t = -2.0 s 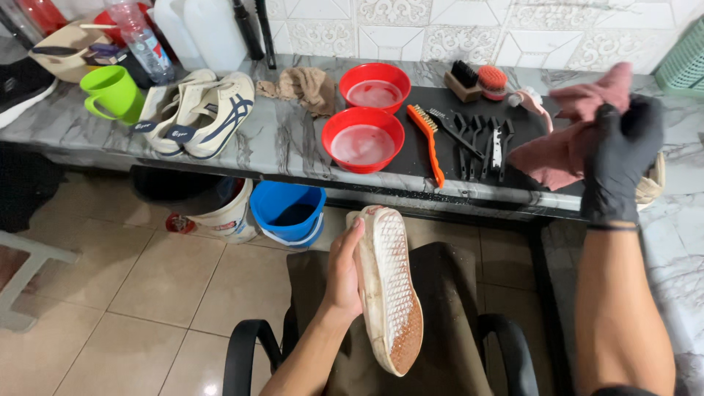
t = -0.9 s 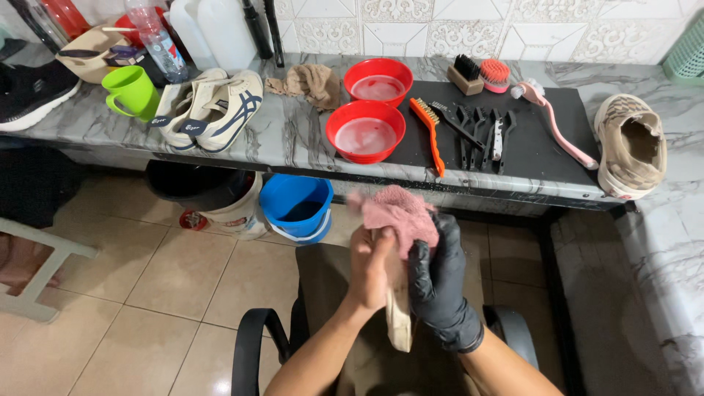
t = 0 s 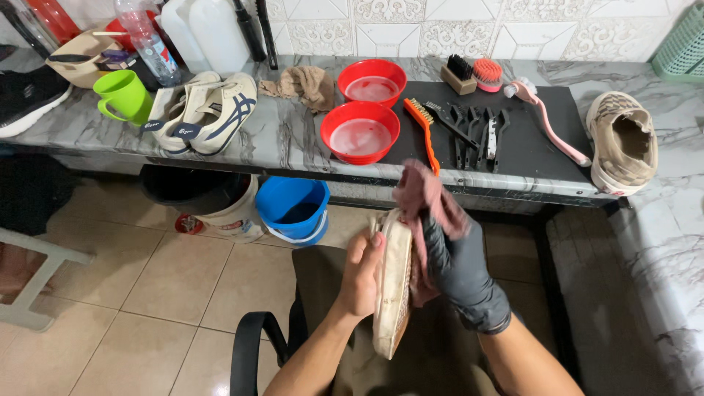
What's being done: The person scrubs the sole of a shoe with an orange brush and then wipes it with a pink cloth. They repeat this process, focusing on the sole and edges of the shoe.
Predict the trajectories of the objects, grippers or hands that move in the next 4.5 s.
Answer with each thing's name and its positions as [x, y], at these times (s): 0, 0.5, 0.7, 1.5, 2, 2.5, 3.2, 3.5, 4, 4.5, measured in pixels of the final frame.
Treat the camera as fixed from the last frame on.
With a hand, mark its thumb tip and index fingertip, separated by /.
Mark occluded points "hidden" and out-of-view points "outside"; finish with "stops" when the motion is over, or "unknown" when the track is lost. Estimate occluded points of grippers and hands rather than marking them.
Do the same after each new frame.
cream sneaker with brown waffle sole: [393, 283] [394, 279] [379, 274] [393, 276] [394, 283] [394, 284] [364, 269] [383, 273] [392, 269] [376, 269]
pink cloth: [426, 215] [490, 260] [399, 268] [453, 239] [416, 231] [412, 235] [435, 233] [420, 249] [413, 244] [398, 252]
left hand: [386, 239]/[396, 250] [355, 227]/[389, 217] [351, 223]/[376, 215] [359, 220]/[393, 215] [368, 219]/[402, 211] [365, 221]/[396, 214] [307, 216]/[354, 204] [353, 216]/[394, 214] [369, 224]/[378, 208] [345, 206]/[377, 196]
right hand: [418, 225]/[419, 205] [427, 262]/[420, 259] [414, 286]/[412, 258] [460, 279]/[472, 253] [412, 273]/[412, 232] [410, 260]/[416, 220] [464, 241]/[477, 219] [433, 275]/[427, 224] [405, 284]/[422, 228] [400, 296]/[400, 261]

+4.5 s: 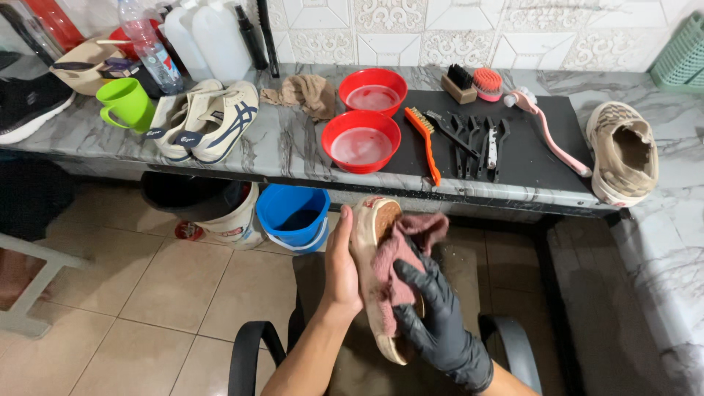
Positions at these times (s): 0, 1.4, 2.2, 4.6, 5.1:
cream sneaker with brown waffle sole: [377, 279] [371, 276] [381, 286] [417, 259] [410, 297]
pink cloth: [399, 262] [387, 265] [551, 113] [540, 135] [540, 135]
left hand: [346, 216]/[378, 206] [340, 219]/[370, 200] [347, 230]/[380, 223] [436, 223]/[409, 243] [426, 254]/[406, 277]
right hand: [401, 306]/[401, 272] [396, 297]/[396, 249] [558, 116]/[574, 97] unknown

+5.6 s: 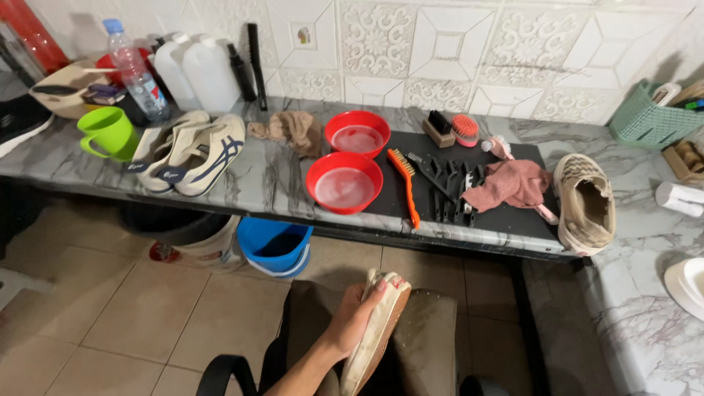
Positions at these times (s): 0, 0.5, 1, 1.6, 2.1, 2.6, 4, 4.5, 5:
cream sneaker with brown waffle sole: [374, 332] [350, 333] [347, 342] [311, 348] [308, 344] [316, 352] [369, 376] [368, 375] [355, 369]
orange brush: [407, 186] [407, 186] [407, 186] [383, 131] [369, 143] [361, 184] [406, 259] [413, 228] [380, 309]
left hand: [386, 293]/[369, 314] [319, 270]/[347, 275] [311, 283]/[345, 276] [273, 308]/[301, 290] [274, 309]/[299, 299] [281, 310]/[314, 294] [356, 290]/[361, 302] [354, 287]/[359, 302] [343, 268]/[347, 286]

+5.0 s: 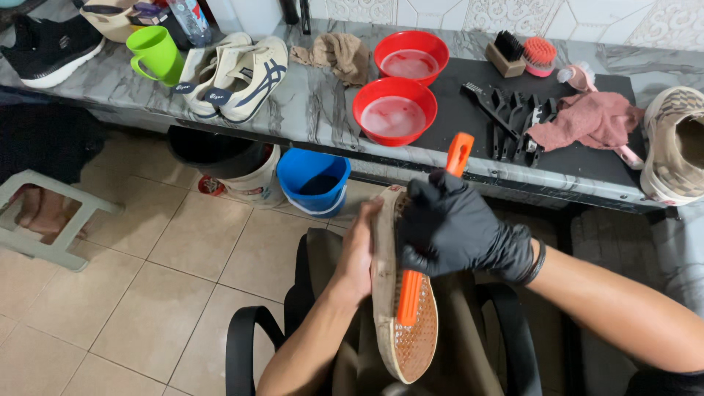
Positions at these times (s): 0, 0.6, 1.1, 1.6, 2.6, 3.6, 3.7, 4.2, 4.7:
orange brush: [431, 231] [451, 209] [464, 198] [471, 183] [453, 213] [467, 204] [451, 225] [444, 221] [475, 205]
left hand: [394, 187]/[396, 208] [392, 206]/[394, 220] [406, 228]/[405, 249] [409, 234]/[408, 255] [392, 234]/[395, 250] [351, 221]/[371, 220] [354, 220]/[373, 220] [346, 211]/[369, 201] [360, 206]/[378, 199]
right hand: [399, 237]/[424, 234] [429, 205]/[449, 206] [448, 186]/[461, 189] [447, 170]/[469, 188] [455, 185]/[462, 219] [458, 180]/[467, 214] [447, 193]/[452, 227] [443, 197]/[442, 223] [471, 182]/[473, 209]

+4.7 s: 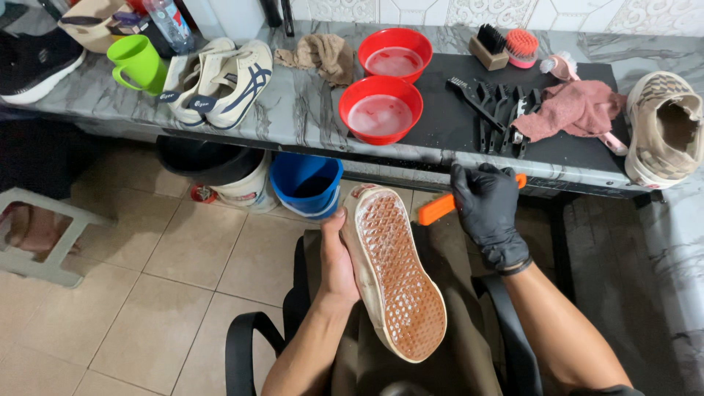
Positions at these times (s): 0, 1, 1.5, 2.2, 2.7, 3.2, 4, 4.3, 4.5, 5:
cream sneaker with brown waffle sole: [394, 272] [426, 274] [422, 277] [418, 267] [412, 258] [419, 263] [428, 278] [422, 274] stops
pink cloth: [572, 110] [572, 110] [572, 110] [572, 110] [568, 104] [565, 106] [463, 226] [442, 250] [442, 262] [468, 226]
orange brush: [462, 200] [485, 237] [505, 224] [455, 108] [446, 116] stops
left hand: [349, 208]/[366, 200] [399, 194]/[422, 202] [395, 197]/[413, 204] [384, 214]/[400, 217] [382, 207]/[405, 209] [390, 207]/[412, 205] [415, 224]/[440, 232] [407, 218]/[412, 236] stops
right hand: [458, 177]/[462, 204] [490, 204]/[490, 242] [501, 198]/[502, 227] [454, 117]/[457, 101] [546, 105]/[569, 93] [582, 95]/[581, 99] [448, 260]/[465, 221] [432, 269]/[441, 252] [433, 282]/[438, 269] [455, 243]/[468, 215]

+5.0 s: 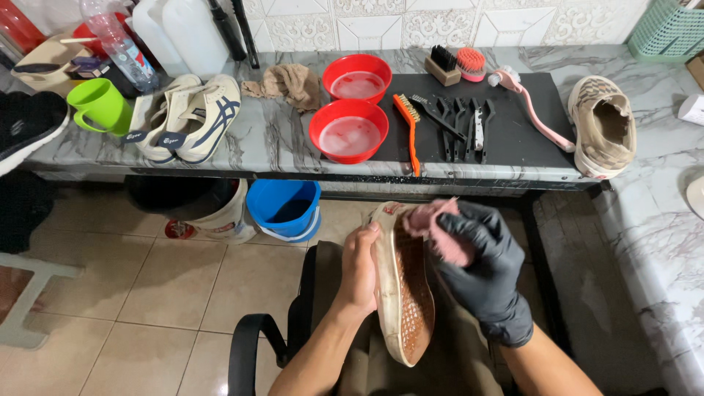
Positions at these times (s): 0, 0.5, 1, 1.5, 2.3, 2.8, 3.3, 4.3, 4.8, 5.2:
cream sneaker with brown waffle sole: [403, 284] [408, 285] [410, 281] [412, 270] [446, 256] [444, 258] [405, 263] [407, 270] [403, 267] [402, 269]
pink cloth: [439, 229] [447, 222] [438, 236] [437, 223] [492, 224] [487, 229] [436, 232] [439, 247] [435, 242] [432, 245]
left hand: [385, 225]/[389, 247] [390, 223]/[392, 243] [400, 221]/[402, 236] [399, 205]/[399, 212] [443, 271]/[420, 218] [442, 264]/[425, 230] [412, 232]/[412, 227] [411, 237]/[414, 227] [409, 231]/[410, 223] [406, 234]/[408, 219]
right hand: [432, 247]/[440, 219] [432, 242]/[437, 210] [428, 258]/[436, 220] [402, 272]/[440, 204] [442, 263]/[501, 208] [437, 270]/[496, 212] [439, 267]/[445, 234] [435, 280]/[445, 245] [430, 283]/[440, 252] [433, 287]/[436, 252]

